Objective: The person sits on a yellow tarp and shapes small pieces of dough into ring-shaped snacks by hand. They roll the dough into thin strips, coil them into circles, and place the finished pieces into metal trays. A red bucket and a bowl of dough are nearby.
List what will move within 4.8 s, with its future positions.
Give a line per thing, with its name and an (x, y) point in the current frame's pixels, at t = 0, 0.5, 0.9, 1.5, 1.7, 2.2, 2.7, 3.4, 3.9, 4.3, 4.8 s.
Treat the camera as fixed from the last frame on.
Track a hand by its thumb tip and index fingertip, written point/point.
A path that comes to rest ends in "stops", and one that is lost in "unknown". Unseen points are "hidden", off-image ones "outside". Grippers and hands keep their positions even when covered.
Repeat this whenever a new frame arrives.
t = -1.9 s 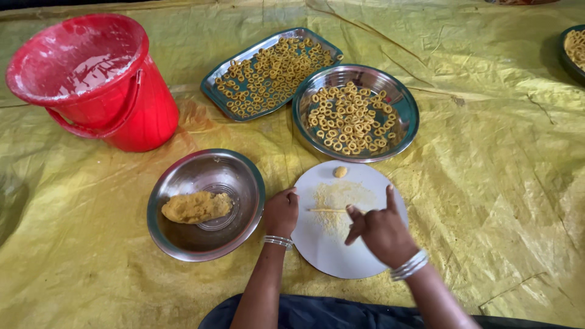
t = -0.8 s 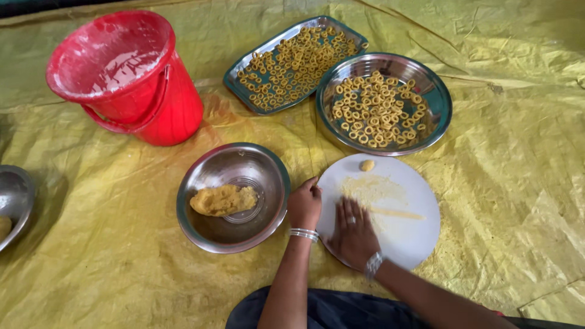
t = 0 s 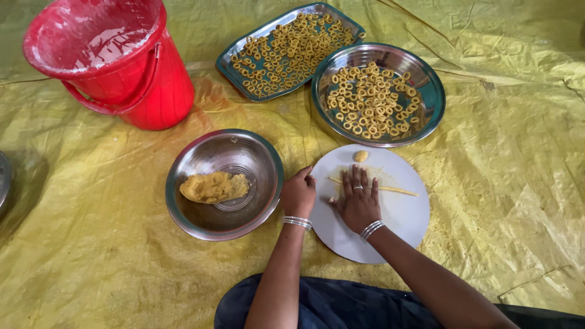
thin yellow dough strip: (377, 187) (373, 189) (367, 197) (367, 199) (370, 195) (370, 205) (368, 191) (370, 199) (370, 200) (373, 193) (373, 201)
left hand: (312, 175)/(310, 166) (312, 175)/(311, 165) (306, 162)/(291, 149) (285, 163)/(252, 148) (265, 169)/(211, 159) (315, 170)/(312, 150) (313, 170)/(317, 157) (313, 169)/(315, 156) (314, 171)/(316, 157) (314, 170)/(314, 155) (313, 168)/(310, 151)
right hand: (328, 200)/(346, 171) (348, 205)/(369, 175) (348, 226)/(365, 192) (351, 240)/(372, 203) (354, 229)/(376, 194) (356, 248)/(377, 210) (355, 219)/(373, 187) (367, 227)/(384, 193) (345, 223)/(365, 192) (336, 207)/(355, 177) (318, 221)/(336, 186)

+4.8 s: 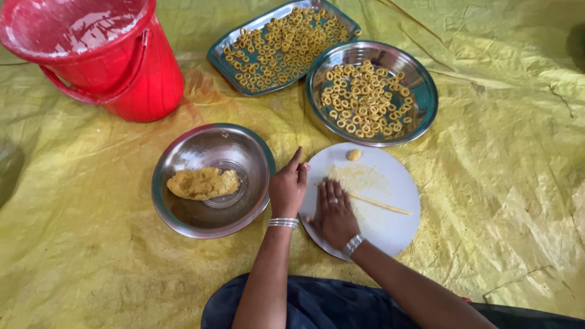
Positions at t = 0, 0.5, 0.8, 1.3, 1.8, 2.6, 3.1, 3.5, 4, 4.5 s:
thin yellow dough strip: (362, 198) (360, 204) (361, 189) (360, 191) (356, 184) (353, 199) (355, 185) (356, 193) (359, 199) (355, 193)
left hand: (304, 164)/(301, 147) (303, 165)/(298, 146) (302, 165)/(297, 147) (304, 165)/(299, 147) (307, 166)/(301, 149) (306, 166)/(301, 149) (308, 166)/(303, 148) (309, 170)/(305, 154) (315, 195)/(311, 176) (335, 214)/(332, 193)
right hand: (307, 217)/(326, 183) (304, 230)/(320, 193) (312, 203)/(328, 171) (370, 184)/(397, 160) (368, 172)/(399, 147) (363, 200)/(388, 171) (371, 176)/(400, 155) (390, 221)/(405, 193) (365, 237)/(392, 210) (362, 227)/(385, 200)

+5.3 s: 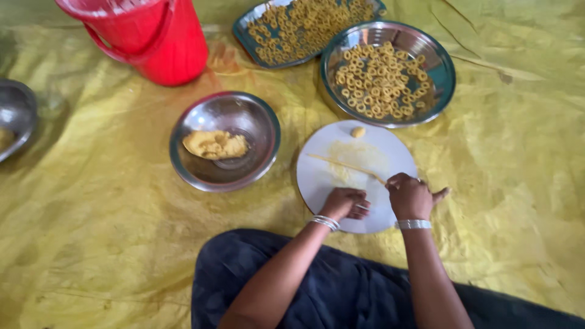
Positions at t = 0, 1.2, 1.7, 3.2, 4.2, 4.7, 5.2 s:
thin yellow dough strip: (352, 168) (336, 163) (334, 163) (337, 170) (353, 176) (338, 167) (336, 166)
small dough ring: hidden (352, 176) (352, 181) (350, 186) (359, 133) hidden hidden
left hand: (363, 194)/(366, 195) (347, 167)/(350, 170) (349, 175)/(351, 175) (350, 179)/(349, 174) (367, 115)/(365, 112) (344, 193)/(349, 194) (338, 172)/(340, 170)
right hand: (390, 188)/(390, 189) (359, 175)/(361, 167) (355, 177)/(359, 164) (369, 176)/(368, 165) (373, 184)/(374, 179) (367, 183)/(370, 180) (360, 183)/(357, 178)

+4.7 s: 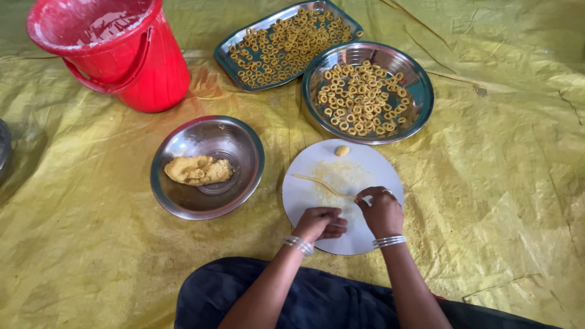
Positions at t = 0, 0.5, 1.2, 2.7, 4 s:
small dough ring: hidden hidden hidden (330, 212) (341, 202)
left hand: (336, 212)/(341, 212) (328, 191)/(330, 188) (336, 190)/(338, 186) (332, 206)/(324, 180) (330, 195)/(332, 187)
right hand: (357, 201)/(360, 198) (351, 202)/(348, 196) (345, 196)/(355, 181) (334, 210)/(334, 193) (351, 195)/(351, 189)

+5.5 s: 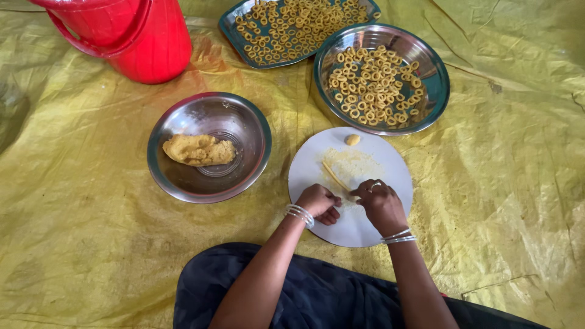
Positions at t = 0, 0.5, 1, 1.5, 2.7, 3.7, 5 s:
thin yellow dough strip: (337, 179) (337, 175) (340, 175) (352, 185) (344, 189) (348, 193) hidden
left hand: (340, 198)/(339, 207) (341, 188)/(344, 193) (339, 179)/(339, 174) (348, 181)/(349, 183) (348, 196)/(350, 202) (343, 185)/(340, 191) (313, 168)/(316, 163)
right hand: (357, 200)/(353, 195) (355, 195)/(355, 188) (359, 186)/(359, 177) (358, 188)/(363, 175) (353, 200)/(346, 189) (368, 186)/(368, 179) (326, 206)/(345, 174)

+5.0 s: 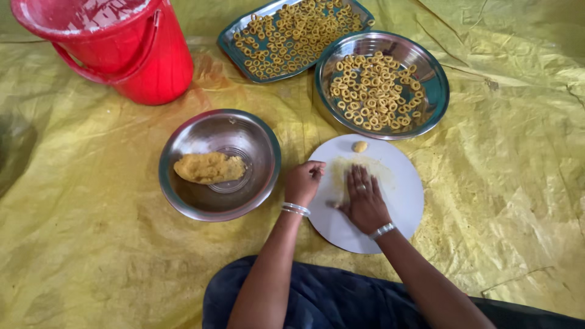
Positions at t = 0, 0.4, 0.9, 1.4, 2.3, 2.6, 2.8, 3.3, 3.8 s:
thin yellow dough strip: hidden hidden hidden hidden (358, 192) (351, 189) (350, 184) (362, 181) (357, 180)
left hand: (321, 169)/(324, 165) (323, 167)/(326, 162) (323, 167)/(327, 161) (323, 165)/(327, 160) (324, 165)/(326, 160) (322, 164)/(325, 159) (331, 172)/(330, 177) (351, 177)/(355, 175) (351, 175)/(354, 176)
right hand: (337, 207)/(353, 173) (342, 200)/(362, 169) (339, 196)/(361, 168) (346, 197)/(366, 169) (342, 200)/(364, 172) (355, 197)/(365, 174) (349, 186)/(351, 178) (374, 181)/(375, 179) (365, 183)/(366, 178)

